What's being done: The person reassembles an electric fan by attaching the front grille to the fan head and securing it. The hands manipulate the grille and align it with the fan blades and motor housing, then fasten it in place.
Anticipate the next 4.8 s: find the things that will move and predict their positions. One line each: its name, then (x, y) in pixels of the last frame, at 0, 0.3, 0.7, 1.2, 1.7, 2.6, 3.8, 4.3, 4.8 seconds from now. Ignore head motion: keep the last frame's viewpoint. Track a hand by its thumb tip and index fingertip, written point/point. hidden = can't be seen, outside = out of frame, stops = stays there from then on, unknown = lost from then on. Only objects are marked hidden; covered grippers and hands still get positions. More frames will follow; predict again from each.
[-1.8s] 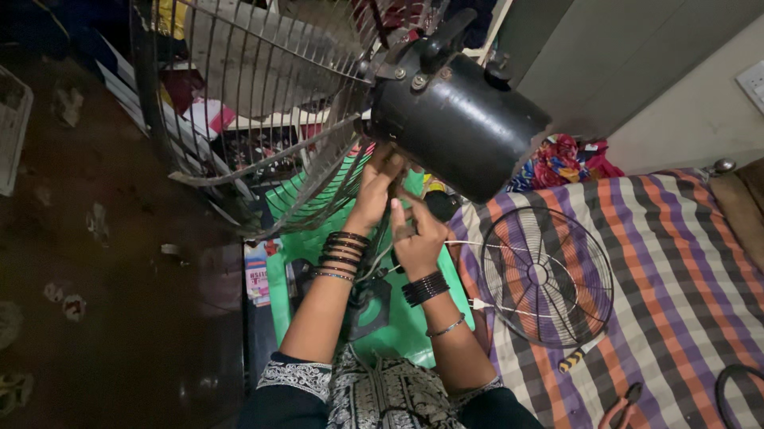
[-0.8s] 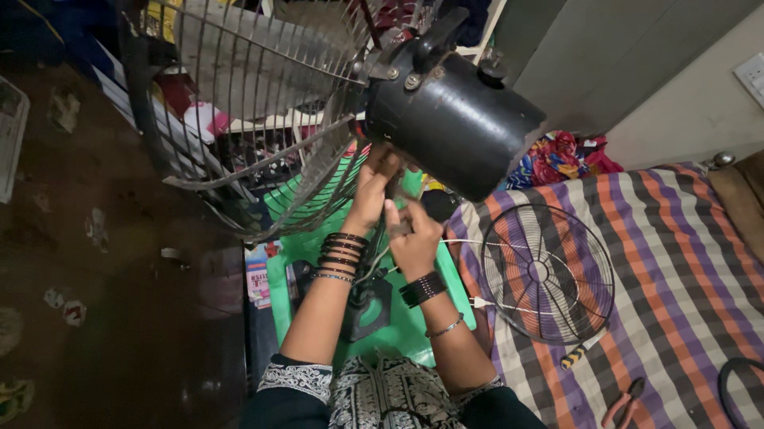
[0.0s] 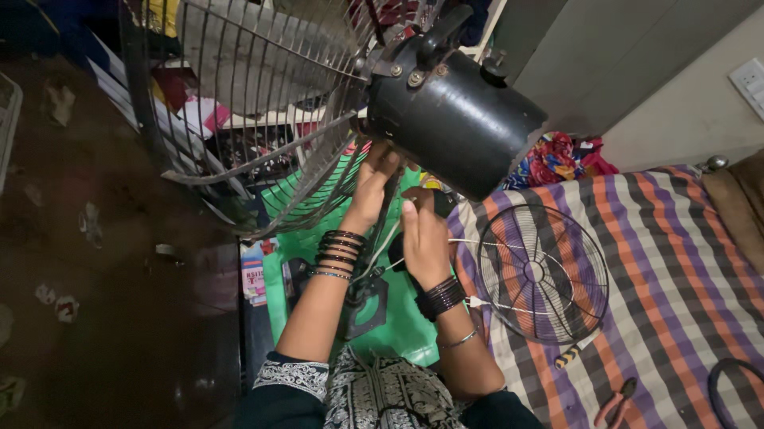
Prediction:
flat metal wrench: (402, 207) (398, 207) (395, 209) (392, 210) (387, 205) (401, 208) (405, 197) (389, 219) (392, 219)
right hand: (411, 204)/(409, 195) (408, 197)/(401, 193) (403, 194)/(394, 214) (399, 195)/(390, 202) (399, 193)/(396, 204) (412, 201)/(406, 191) (407, 203)/(406, 190) (403, 191)/(389, 195) (404, 196)/(391, 203)

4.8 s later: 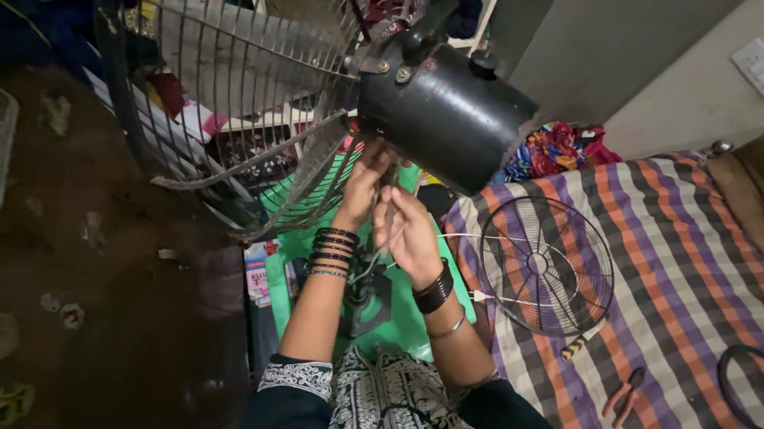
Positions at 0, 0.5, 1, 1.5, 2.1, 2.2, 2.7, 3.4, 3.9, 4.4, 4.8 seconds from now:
flat metal wrench: (388, 214) (399, 191) (408, 183) (394, 195) (390, 193) (389, 193) (395, 194) (410, 180) (414, 178) (411, 180) (390, 198)
right hand: (399, 191)/(386, 199) (402, 190)/(403, 177) (404, 193)/(407, 174) (398, 189)/(395, 184) (412, 186)/(412, 179) (410, 186)/(405, 180) (399, 190)/(398, 186) (404, 191)/(406, 171) (405, 190)/(406, 173) (403, 187)/(404, 171) (394, 178)/(385, 193)

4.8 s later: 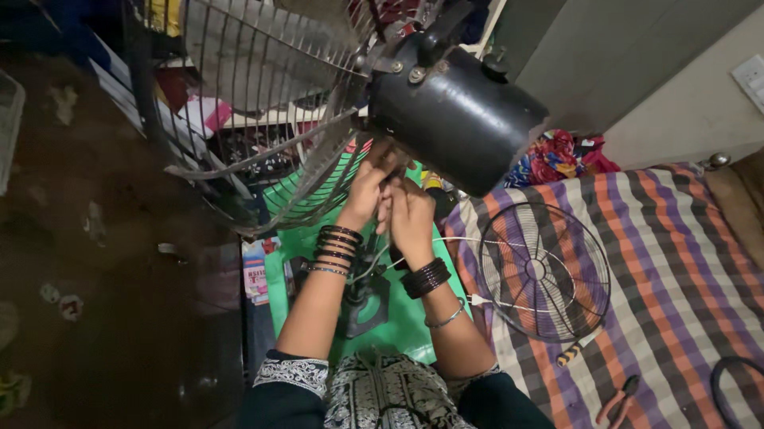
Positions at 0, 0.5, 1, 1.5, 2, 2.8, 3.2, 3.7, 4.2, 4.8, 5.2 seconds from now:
flat metal wrench: (390, 200) (390, 195) (404, 210) (442, 191) (407, 184) (404, 190) (391, 213) (398, 221) (412, 195) (414, 182) (409, 194)
right hand: (395, 181)/(385, 196) (412, 185)/(416, 178) (415, 193)/(397, 198) (437, 179)/(437, 170) (406, 191)/(405, 176) (399, 187)/(403, 177) (405, 183)/(400, 179) (404, 193)/(394, 191) (409, 187)/(411, 179) (414, 184)/(416, 174) (405, 190)/(406, 182)

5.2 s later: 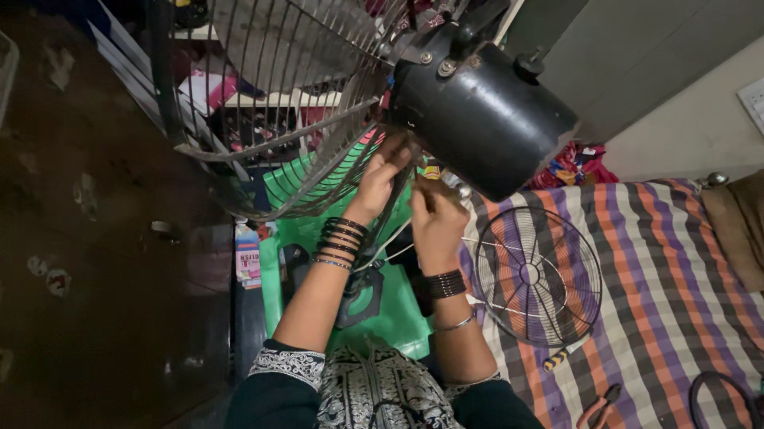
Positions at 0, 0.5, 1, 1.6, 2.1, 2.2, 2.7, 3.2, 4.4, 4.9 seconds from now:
flat metal wrench: (420, 191) (406, 188) (411, 209) (423, 175) (420, 183) (416, 189) (399, 210) (395, 204) (407, 212) (422, 186)

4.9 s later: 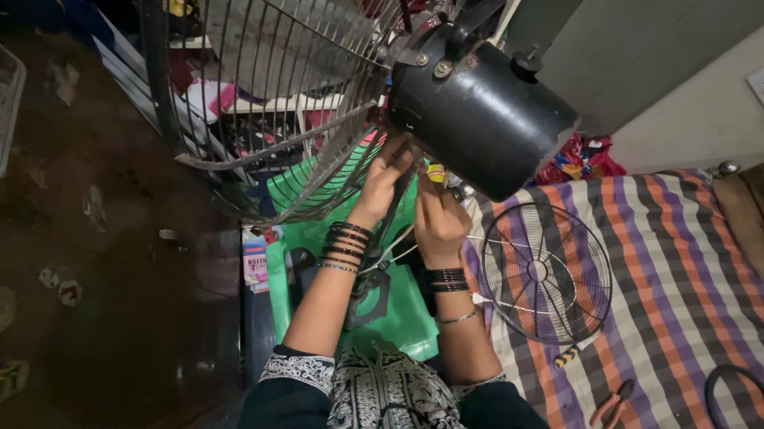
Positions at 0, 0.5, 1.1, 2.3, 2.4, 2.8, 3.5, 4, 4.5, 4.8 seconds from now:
black electric fan: (408, 99) (412, 102) (422, 108) (423, 111) (422, 110) (418, 111) (404, 110) (406, 108) (409, 103) (414, 101)
flat metal wrench: (426, 185) (449, 181) (447, 175) hidden hidden hidden (455, 194) (440, 191) (443, 177) (451, 177)
left hand: (407, 158)/(414, 138) (402, 166)/(414, 148) (426, 155)/(433, 133) (428, 158)/(434, 136) (428, 158)/(436, 141) (423, 157)/(433, 146) (409, 161)/(417, 143) (406, 165)/(410, 147) (411, 154)/(419, 140) (417, 152)/(425, 139)
right hand: (423, 188)/(424, 174) (431, 181)/(430, 171) (456, 190)/(444, 176) (452, 196)/(445, 175) (450, 198)/(445, 176) (443, 203)/(440, 177) (430, 204)/(431, 177) (429, 199)/(432, 178) (433, 195)/(432, 171) (447, 196)/(440, 167)

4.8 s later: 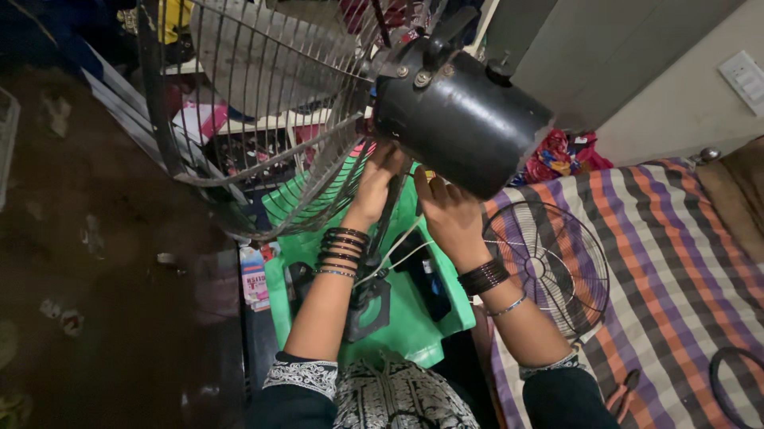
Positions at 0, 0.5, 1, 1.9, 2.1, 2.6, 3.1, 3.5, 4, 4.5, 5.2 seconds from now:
black electric fan: (392, 106) (392, 108) (390, 109) (390, 111) (391, 110) (390, 111) (390, 110) (392, 108) (386, 103) (375, 96) (374, 99)
flat metal wrench: (432, 176) (437, 180) (429, 188) (408, 215) (410, 216) (409, 216) (409, 216) (410, 215) (410, 213) (413, 224) (415, 200)
left hand: (398, 155)/(405, 142) (398, 154)/(406, 141) (396, 156)/(399, 140) (393, 159)/(399, 143) (396, 154)/(403, 144) (396, 155)/(406, 145) (397, 156)/(405, 144) (399, 154)/(409, 148) (394, 162)/(397, 142) (396, 194)/(376, 168) (387, 167)/(381, 138)
right hand: (431, 195)/(420, 167) (426, 192)/(424, 179) (411, 194)/(413, 186) (412, 192)/(398, 200) (413, 196)/(398, 201) (415, 195)/(399, 201) (415, 195)/(398, 202) (416, 195)/(399, 202) (428, 192)/(398, 207) (420, 206)/(399, 222) (413, 197)/(406, 182)

